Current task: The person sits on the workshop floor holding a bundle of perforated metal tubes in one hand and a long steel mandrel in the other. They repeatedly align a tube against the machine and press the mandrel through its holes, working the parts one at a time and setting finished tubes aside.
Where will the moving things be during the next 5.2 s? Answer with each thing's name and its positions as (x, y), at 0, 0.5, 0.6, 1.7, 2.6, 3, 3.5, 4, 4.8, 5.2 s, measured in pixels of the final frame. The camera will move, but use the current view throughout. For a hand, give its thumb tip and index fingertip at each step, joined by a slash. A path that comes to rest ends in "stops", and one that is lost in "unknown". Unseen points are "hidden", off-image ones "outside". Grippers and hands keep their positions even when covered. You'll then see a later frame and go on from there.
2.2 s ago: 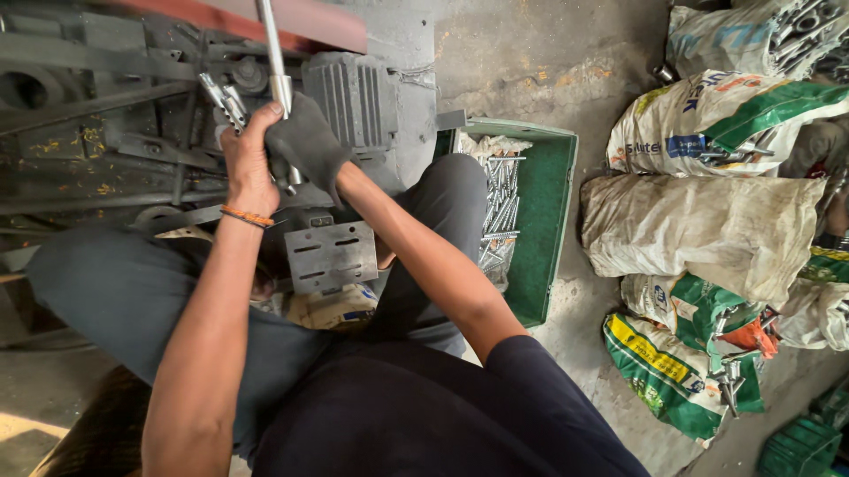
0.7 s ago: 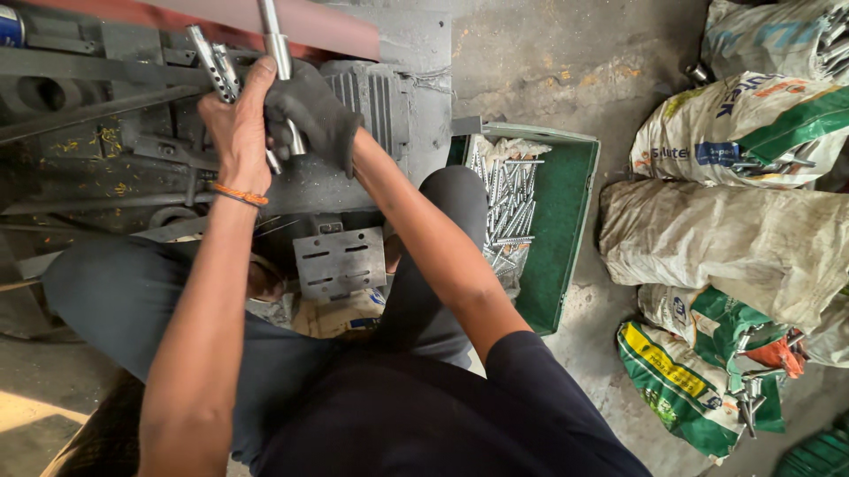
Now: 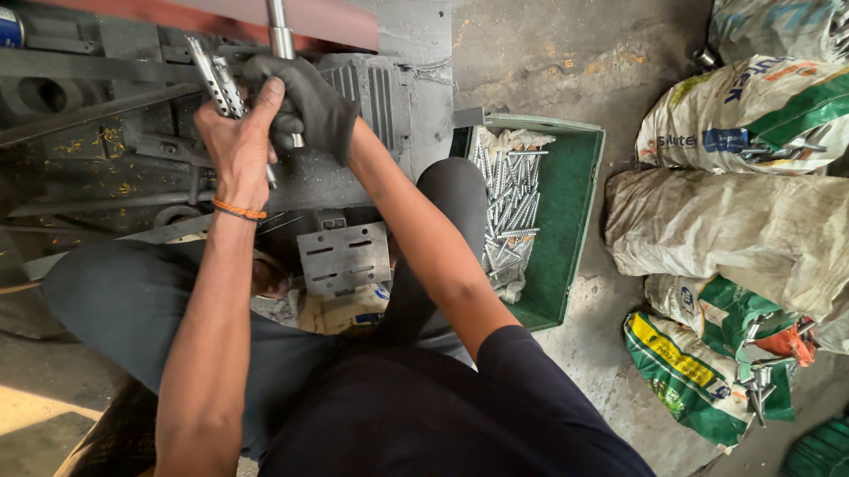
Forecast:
bundle of perforated metal tubes: (229, 101) (231, 105) (231, 106) (247, 180) (247, 212) (99, 180) (158, 206) (289, 168) (255, 165) (228, 123)
long steel mandrel: (281, 46) (283, 48) (282, 49) (291, 128) (334, 200) (415, 268) (388, 268) (346, 177) (298, 135) (273, 94)
perforated metal tube: (276, 12) (277, 14) (276, 14) (273, 58) (247, 127) (239, 144) (227, 168) (302, 74) (278, 55) (257, 38)
left hand: (275, 84)/(247, 94) (284, 98)/(252, 97) (284, 98)/(253, 99) (287, 172)/(285, 177) (248, 181)/(248, 165) (129, 141)/(65, 132) (171, 128)/(189, 148) (331, 158)/(327, 172) (299, 157)/(290, 147) (276, 117)/(273, 122)
right hand: (256, 69)/(255, 91) (253, 80)/(239, 90) (253, 86)/(243, 97) (277, 201)/(266, 173) (317, 238)/(318, 204) (417, 305)/(411, 293) (415, 305)/(405, 304) (324, 202)/(326, 201) (274, 161)/(277, 171) (250, 125)/(252, 140)

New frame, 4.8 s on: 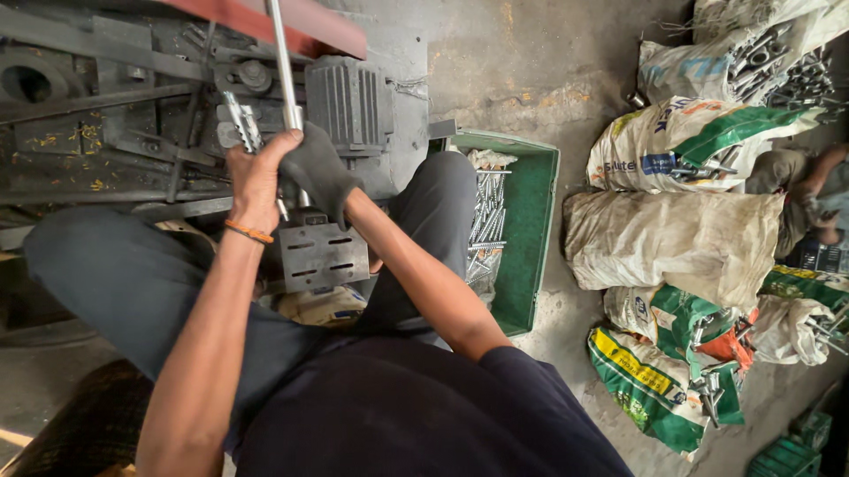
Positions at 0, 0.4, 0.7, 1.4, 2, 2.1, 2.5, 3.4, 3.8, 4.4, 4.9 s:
bundle of perforated metal tubes: (252, 142) (230, 102) (230, 83) (229, 81) (221, 92) (218, 98) (221, 109) (240, 107) (248, 99) (256, 102) (260, 108)
long steel mandrel: (293, 119) (274, 79) (274, 58) (284, 37) (277, 43) (278, 49) (473, 170) (394, 258) (393, 250) (384, 253) (336, 153)
perforated metal tube: (281, 46) (265, 29) (267, 28) (280, 13) (274, 18) (273, 15) (514, 127) hidden hidden hidden hidden
perforated metal tube: hidden hidden hidden hidden hidden hidden hidden (279, 106) (283, 100) (284, 109) (307, 68)
left hand: (294, 136)/(285, 130) (276, 99)/(271, 106) (274, 73)/(262, 94) (278, 68)/(256, 84) (276, 86)/(246, 84) (265, 85)/(247, 87) (199, 72)/(231, 88) (206, 55)/(246, 43) (210, 48)/(253, 41) (247, 59)/(287, 68) (292, 107)/(297, 119)
right hand: (269, 141)/(271, 152) (251, 105)/(251, 119) (247, 85)/(256, 95) (251, 59)/(226, 49) (255, 68)/(239, 86) (259, 69)/(241, 92) (447, 163)/(446, 198) (411, 292)/(394, 283) (412, 283)/(391, 270) (420, 283)/(390, 276) (316, 172)/(311, 166)

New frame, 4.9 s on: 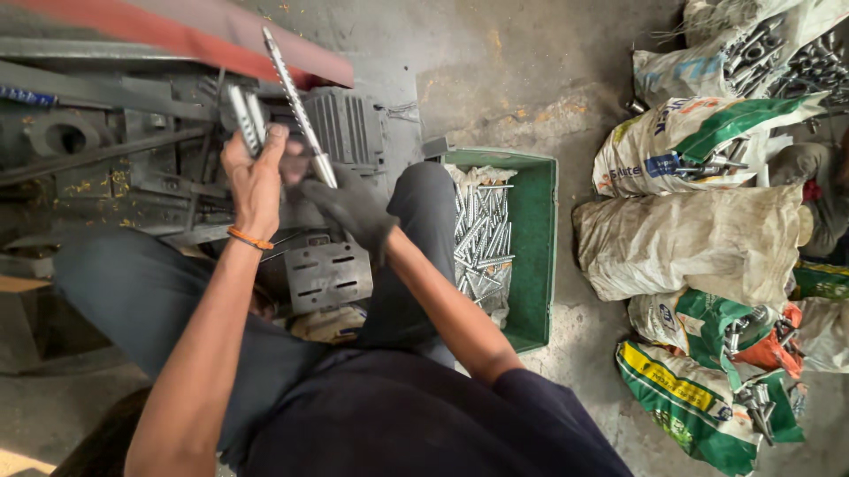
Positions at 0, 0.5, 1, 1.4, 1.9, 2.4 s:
bundle of perforated metal tubes: (252, 133) (274, 154) (267, 159) stops
long steel mandrel: (324, 168) (295, 148) stops
perforated metal tube: (292, 93) (279, 78) stops
left hand: (281, 128)/(287, 140) (273, 141)/(302, 149) (281, 154)/(310, 159) (282, 157)/(308, 159) stops
right hand: (305, 186)/(301, 183) (274, 158)/(282, 163) (273, 163)/(284, 165) (277, 167)/(288, 169) (274, 169)/(284, 174) (272, 168)/(281, 171)

